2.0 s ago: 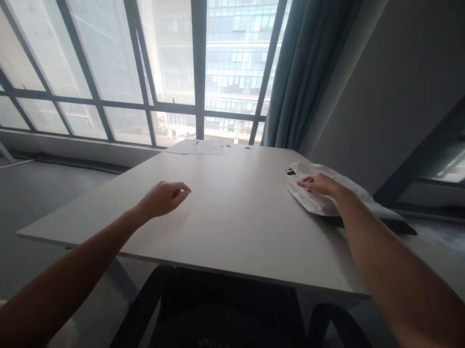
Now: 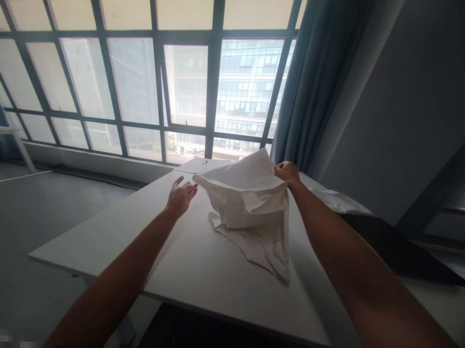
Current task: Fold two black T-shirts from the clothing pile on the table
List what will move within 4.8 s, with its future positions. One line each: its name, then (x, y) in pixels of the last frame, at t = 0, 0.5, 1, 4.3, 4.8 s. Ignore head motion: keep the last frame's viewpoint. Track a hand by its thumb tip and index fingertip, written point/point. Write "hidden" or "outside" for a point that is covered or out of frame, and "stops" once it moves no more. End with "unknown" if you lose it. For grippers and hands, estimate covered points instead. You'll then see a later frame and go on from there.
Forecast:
white shirt: (251, 208) (253, 236) (201, 258) hidden (179, 200)
left hand: (193, 180)/(188, 175) (227, 233)/(230, 220) (178, 193)/(182, 192) unknown
right hand: (275, 170)/(277, 170) (253, 223)/(245, 210) (202, 224)/(214, 229) (278, 207)/(281, 206) (335, 198)/(332, 198)

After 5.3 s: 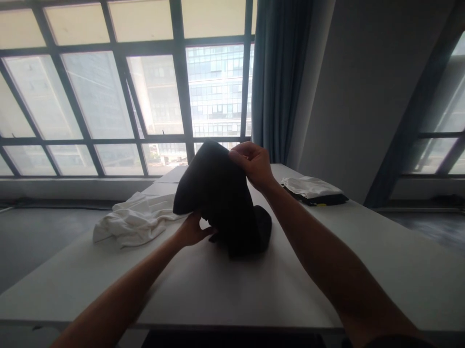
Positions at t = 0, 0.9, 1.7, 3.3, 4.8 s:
black T-shirt with pink print: (225, 201) (193, 217) (185, 215) (137, 188) (121, 227)
left hand: (214, 227)/(213, 208) (132, 194)/(127, 187) (190, 204)/(191, 207) (122, 190)/(107, 174) (178, 198)/(175, 196)
right hand: (228, 153)/(231, 154) (214, 202)/(213, 202) (230, 182)/(230, 171) (193, 168)/(197, 151) (323, 184)/(323, 183)

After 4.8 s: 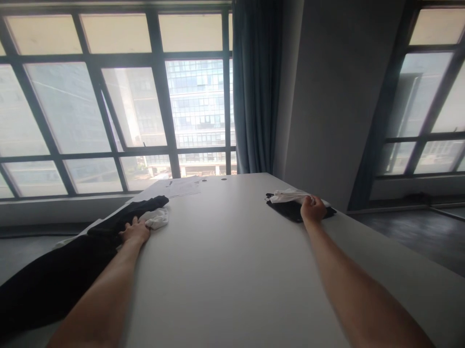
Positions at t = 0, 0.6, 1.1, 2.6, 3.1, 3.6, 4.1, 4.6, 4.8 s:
white garment: (294, 198) (188, 247) (182, 239) (207, 261) (186, 264) (90, 243) (98, 247) stops
plain black T-shirt: (292, 211) (292, 211) (292, 211) (292, 211) (292, 211) (292, 211) (292, 211) (292, 211) (302, 212)
left hand: (149, 223)/(146, 220) (182, 249)/(190, 231) (157, 224)/(161, 224) (192, 259)/(188, 264) (172, 245)/(168, 248) (88, 214)/(88, 209) (134, 250)/(120, 240) (124, 246)/(118, 245) (126, 239)/(115, 238)
right hand: (309, 199)/(309, 197) (212, 179)/(219, 190) (218, 176)/(226, 184) (229, 180)/(229, 180) (227, 215)/(228, 212) (161, 214)/(160, 192) (285, 215)/(291, 208) (289, 212)/(293, 209) (288, 215)/(290, 213)

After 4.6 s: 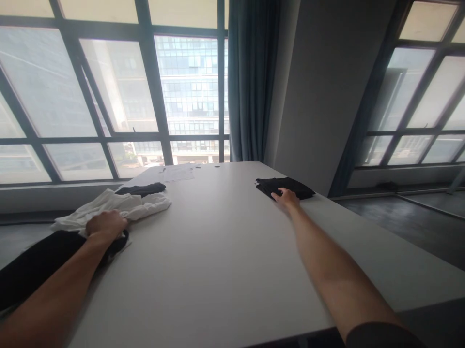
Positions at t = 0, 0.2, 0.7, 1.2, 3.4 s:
plain black T-shirt: (285, 188) (285, 189) (271, 183) (214, 244) (70, 233)
left hand: (124, 223)/(119, 223) (126, 217)/(114, 216) (158, 212)/(152, 204) (190, 226)/(188, 230) (23, 206)/outside
right hand: (275, 194)/(279, 191) (275, 196)/(276, 194) (272, 150)/(268, 151) (230, 166)/(230, 168) (261, 196)/(265, 192)

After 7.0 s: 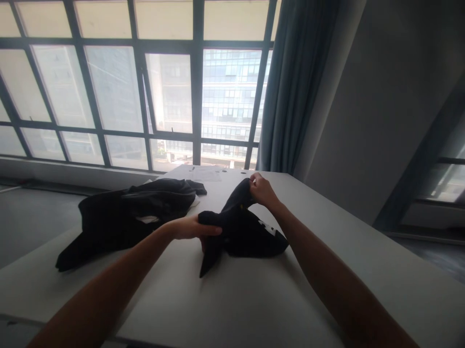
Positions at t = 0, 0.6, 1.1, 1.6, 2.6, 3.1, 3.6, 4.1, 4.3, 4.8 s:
black T-shirt with yellow and white print: (241, 228) (175, 197) (186, 196) (197, 207) (217, 229) (220, 236) (269, 217) (265, 237) (260, 245) (249, 237)
left hand: (220, 230)/(219, 231) (160, 178)/(154, 175) (184, 191)/(182, 192) unknown
right hand: (247, 181)/(248, 182) (171, 184)/(175, 176) (283, 220)/(283, 216) (286, 223)/(286, 218) (279, 220)/(271, 209) (260, 213)/(260, 209) (307, 225)/(314, 228) (272, 241)/(281, 246) (259, 215)/(255, 216) (259, 193)/(256, 192)

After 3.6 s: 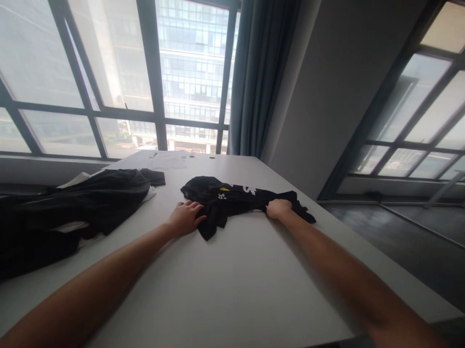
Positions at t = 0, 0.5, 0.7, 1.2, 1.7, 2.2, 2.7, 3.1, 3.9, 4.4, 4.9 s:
black T-shirt with yellow and white print: (236, 201) (231, 214) (226, 217) (218, 210) (214, 211) (213, 212) (205, 211) (204, 209) (208, 195) (210, 191) (215, 198)
left hand: (205, 213)/(203, 207) (195, 188)/(189, 189) (195, 186)/(194, 183) (192, 179)/(191, 178) (173, 181)/(176, 177) (204, 185)/(196, 181) (193, 182)/(189, 178) (190, 180)/(185, 181) (187, 189)/(190, 186) (191, 216)/(203, 213) (179, 222)/(186, 218)
right hand: (264, 207)/(270, 209) (226, 231)/(236, 233) (216, 205)/(214, 206) (223, 179)/(221, 178) (257, 175)/(258, 173) (234, 185)/(235, 183) (246, 182)/(246, 180) (237, 182)/(242, 179) (235, 182)/(234, 182) (226, 208)/(218, 203) (266, 210)/(260, 211)

